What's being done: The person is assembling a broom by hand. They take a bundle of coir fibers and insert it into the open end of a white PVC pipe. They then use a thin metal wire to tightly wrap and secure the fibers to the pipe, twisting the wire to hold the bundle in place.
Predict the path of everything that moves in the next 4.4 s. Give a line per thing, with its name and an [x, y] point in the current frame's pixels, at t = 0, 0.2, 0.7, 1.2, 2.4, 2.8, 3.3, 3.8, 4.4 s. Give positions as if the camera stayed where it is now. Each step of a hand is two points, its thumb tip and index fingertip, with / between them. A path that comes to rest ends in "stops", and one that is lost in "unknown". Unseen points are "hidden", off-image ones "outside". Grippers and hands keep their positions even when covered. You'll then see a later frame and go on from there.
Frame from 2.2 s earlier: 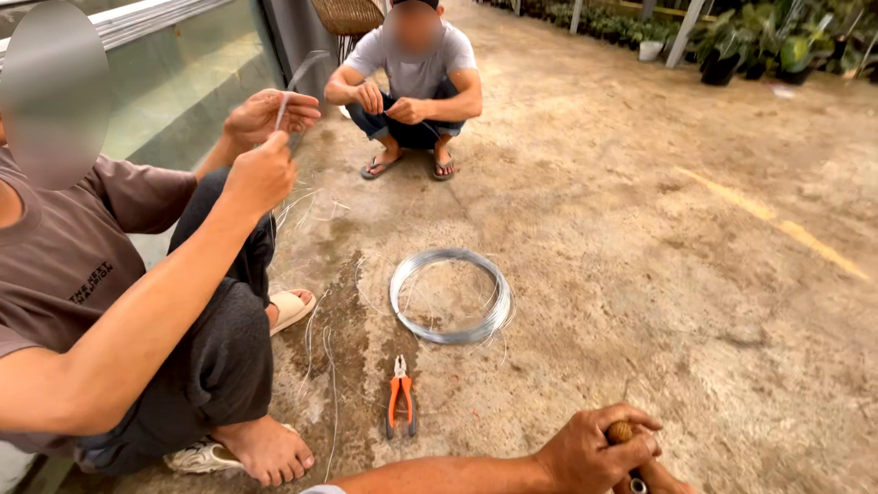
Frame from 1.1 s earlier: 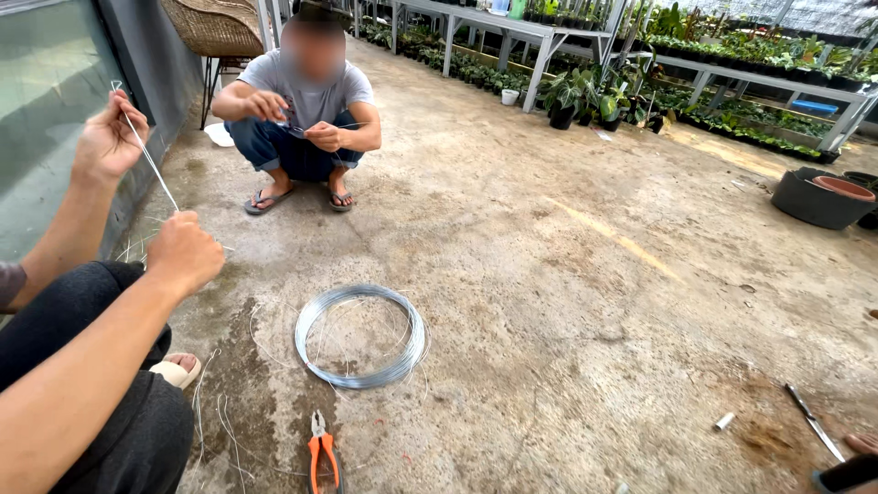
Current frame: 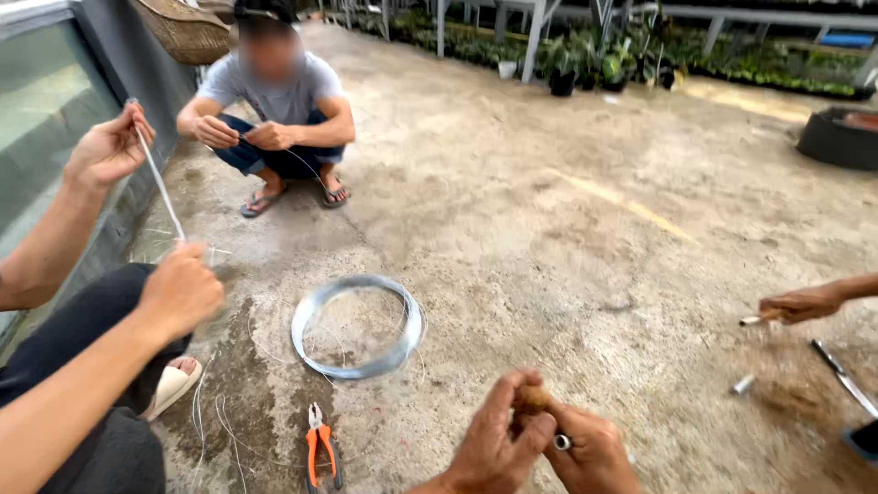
long PVC pipe with coir-wrapped end: [531, 401] [529, 410] [546, 411] [550, 416] [565, 442] [565, 444] [570, 451] [581, 450] [619, 478]
short pipe spool of thin wire: [561, 442] [552, 449] [576, 457] [581, 459] [604, 484] outside outside [606, 488] outside
left hand: [548, 418]/[536, 374] [560, 413]/[538, 361] [586, 422]/[574, 383] [581, 426]/[578, 386] [592, 476]/[588, 432] [591, 471]/[589, 458] [597, 473]/[600, 473] [610, 466]/[611, 447] outside/[632, 470]
right hand: [536, 426]/[530, 394] [536, 436]/[528, 413] [542, 434]/[541, 431] [548, 436]/[547, 427] [560, 465]/[557, 440] [565, 477]/[567, 447] [597, 488]/[595, 449] [568, 482]/[602, 470] [624, 488]/[626, 491]

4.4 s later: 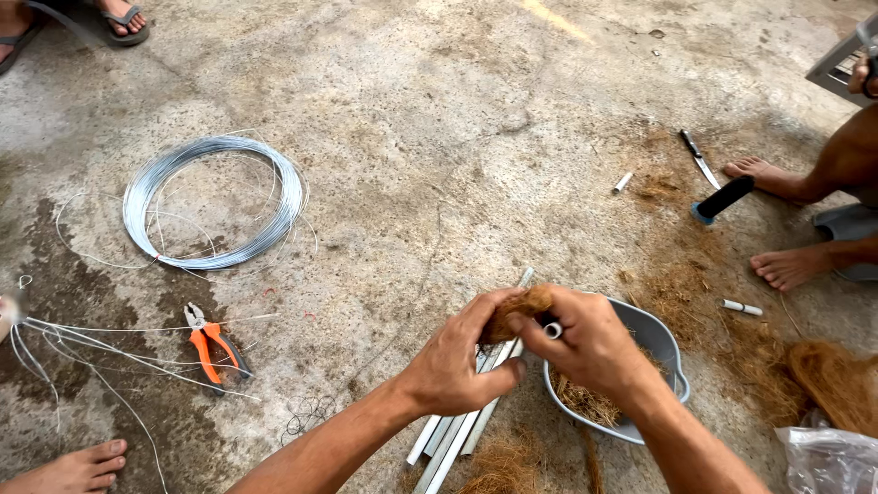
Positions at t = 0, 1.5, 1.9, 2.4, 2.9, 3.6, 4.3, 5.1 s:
long PVC pipe with coir-wrapped end: [513, 313] [521, 377] [522, 381] [526, 382] [520, 388] [528, 374] [522, 367] [536, 365]
short pipe spool of thin wire: [551, 329] [567, 388] [556, 401] [566, 404] [563, 405] [571, 395] [571, 386] [557, 394]
left hand: [522, 367]/[524, 304] [518, 414]/[520, 377] [487, 376]/[509, 378] [505, 398]/[513, 382] [501, 387]/[510, 380] [515, 403]/[520, 378] [514, 395]/[513, 368] [512, 401]/[528, 381]
right hand: [518, 321]/[520, 323] [526, 388]/[524, 378] [514, 397]/[531, 393] [523, 408]/[531, 391] [522, 398]/[528, 389] [532, 391]/[527, 380] [542, 390]/[522, 366] [523, 389]/[519, 374]

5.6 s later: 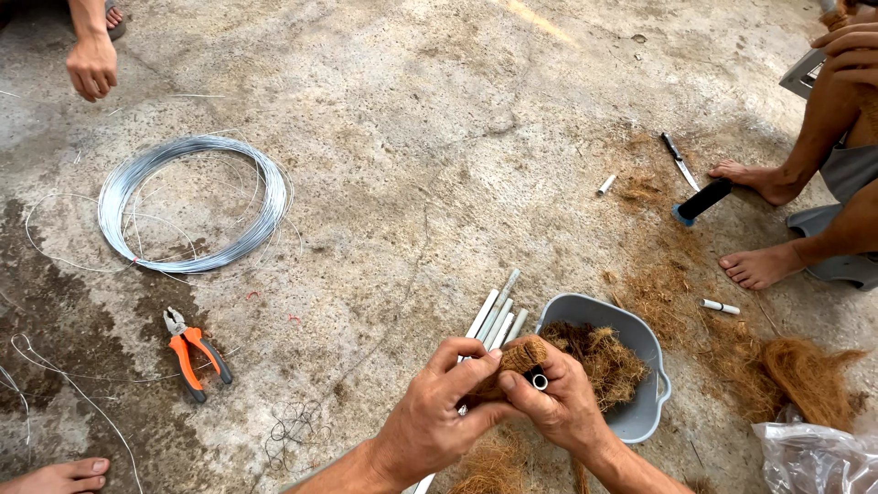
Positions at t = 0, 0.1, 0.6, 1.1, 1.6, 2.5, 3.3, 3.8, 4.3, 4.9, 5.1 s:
long PVC pipe with coir-wrapped end: [514, 360] [514, 360] [468, 336] [463, 337] [442, 311] [421, 307] [397, 315] [401, 316] [429, 341] [474, 385] [484, 402]
short pipe spool of thin wire: [539, 380] [540, 381] [556, 424] hidden hidden [520, 391] [507, 419] [499, 446] [471, 477] [496, 453] [508, 410]
left hand: [514, 413]/[506, 368] [506, 401]/[505, 370] [464, 361]/[469, 345] [457, 358]/[460, 339] [434, 335]/[437, 329] [420, 328]/[419, 323] [395, 336]/[399, 329] [399, 336]/[403, 330] [420, 361]/[423, 345] [454, 396]/[461, 392] [463, 412]/[470, 405]
right hand: [505, 379]/[503, 365] [509, 379]/[502, 365] [506, 395]/[536, 411] [506, 376]/[521, 392] [509, 344]/[528, 359] [482, 366]/[516, 386] [470, 394]/[506, 412] [470, 422]/[505, 445] [470, 456]/[491, 451] [485, 422]/[490, 412] [491, 390]/[492, 380]

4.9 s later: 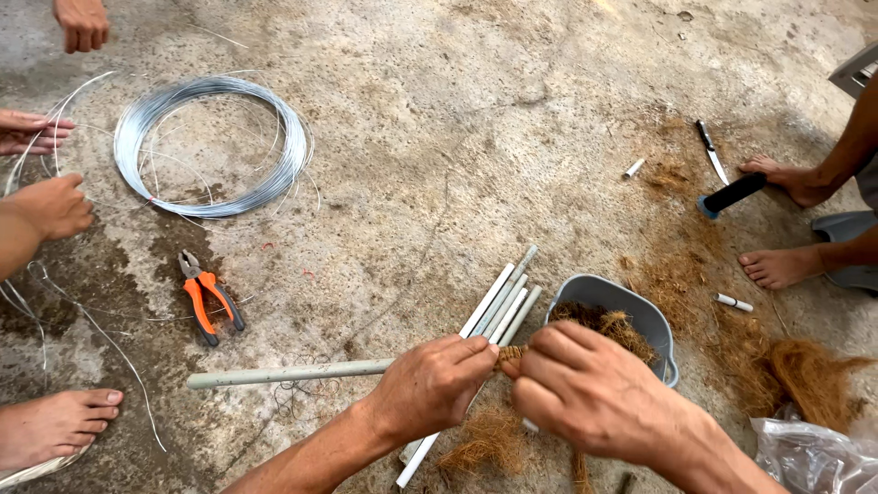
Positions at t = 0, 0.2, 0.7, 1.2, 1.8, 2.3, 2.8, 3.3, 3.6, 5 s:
long PVC pipe with coir-wrapped end: [505, 357] [517, 374] [531, 382] [455, 296] [409, 268] [393, 257] [398, 257] [405, 268] [439, 298] [453, 300]
short pipe spool of thin wire: [531, 424] [546, 384] [570, 313] [509, 376] [491, 400] hidden hidden hidden hidden [540, 327]
left hand: [484, 365]/[491, 363] [496, 381]/[503, 375] [506, 398]/[509, 381] [447, 314]/[443, 313] [407, 285]/[403, 285] [395, 272]/[393, 272] [398, 273]/[396, 275] [399, 287]/[397, 292] [427, 314]/[426, 318] [443, 329]/[429, 318]
right hand: [521, 394]/[527, 384] [529, 362]/[531, 352] [525, 330]/[557, 339] [474, 376]/[505, 390] [459, 381]/[489, 390] [470, 388]/[499, 391] [489, 403]/[510, 411] [487, 411]/[512, 422] [482, 439]/[500, 427] [514, 333]/[534, 350]

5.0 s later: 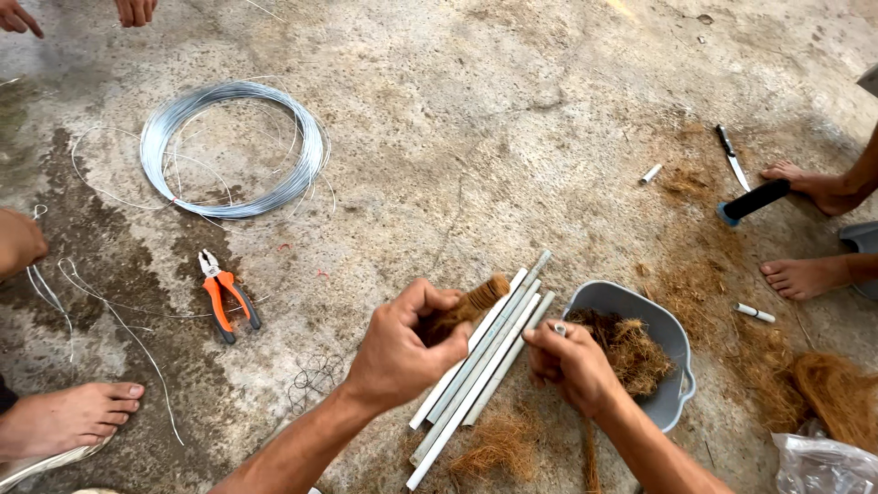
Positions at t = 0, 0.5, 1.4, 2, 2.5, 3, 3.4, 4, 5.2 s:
long PVC pipe with coir-wrapped end: [475, 302] [458, 295] [542, 388] [468, 294] [421, 266] [436, 281] [491, 334] [532, 377] [444, 292]
short pipe spool of thin wire: [558, 331] [518, 457] [576, 310] [543, 367] [510, 427] [498, 468] [514, 390] [555, 244] [473, 437]
left hand: [464, 331]/[451, 319] [450, 317]/[449, 316] [514, 403]/[513, 401] [463, 317]/[456, 308] [418, 285]/[413, 285] [432, 304]/[430, 301] [476, 354]/[474, 355] [510, 402]/[507, 391] [441, 308]/[430, 291]
right hand: [532, 335]/[552, 353] [498, 433]/[529, 448] [533, 323]/[572, 333] [504, 365]/[534, 386] [479, 409]/[519, 426] [495, 446]/[508, 428] [497, 351]/[515, 354] [517, 261]/[549, 276] [483, 412]/[496, 419]

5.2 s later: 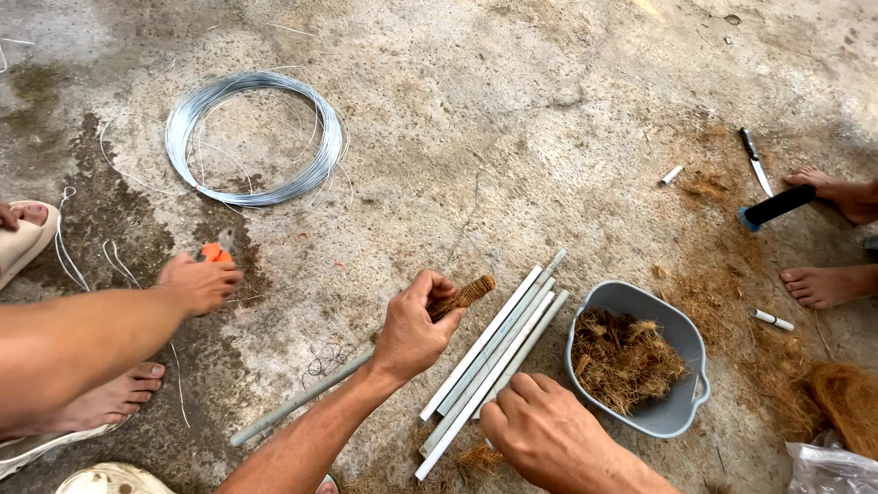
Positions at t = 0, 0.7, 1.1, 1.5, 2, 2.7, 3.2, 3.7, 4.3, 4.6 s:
long PVC pipe with coir-wrapped end: [465, 295] [520, 362] [539, 372] [489, 302] [478, 300] [474, 309] [532, 375] [534, 359] [468, 287] [480, 299]
short pipe spool of thin wire: [491, 442] [547, 352] [569, 291] [549, 336] [504, 396] [492, 462] [557, 352] [566, 304] [554, 386] [512, 424]
left hand: [462, 311]/[451, 293] [507, 368]/[500, 363] [520, 393]/[512, 372] [481, 323]/[459, 295] [470, 319]/[462, 315] [464, 329]/[463, 329] [515, 388]/[506, 393] [512, 382]/[507, 381] [456, 314]/[451, 307] [469, 323]/[464, 320]
right hand: [501, 417]/[515, 425] [533, 330]/[538, 334] [531, 308]/[569, 321] [515, 339]/[536, 358] [479, 393]/[514, 408] [496, 442]/[514, 441] [538, 332]/[543, 332] [531, 315]/[553, 332] [516, 378]/[546, 407] [489, 412]/[518, 430]

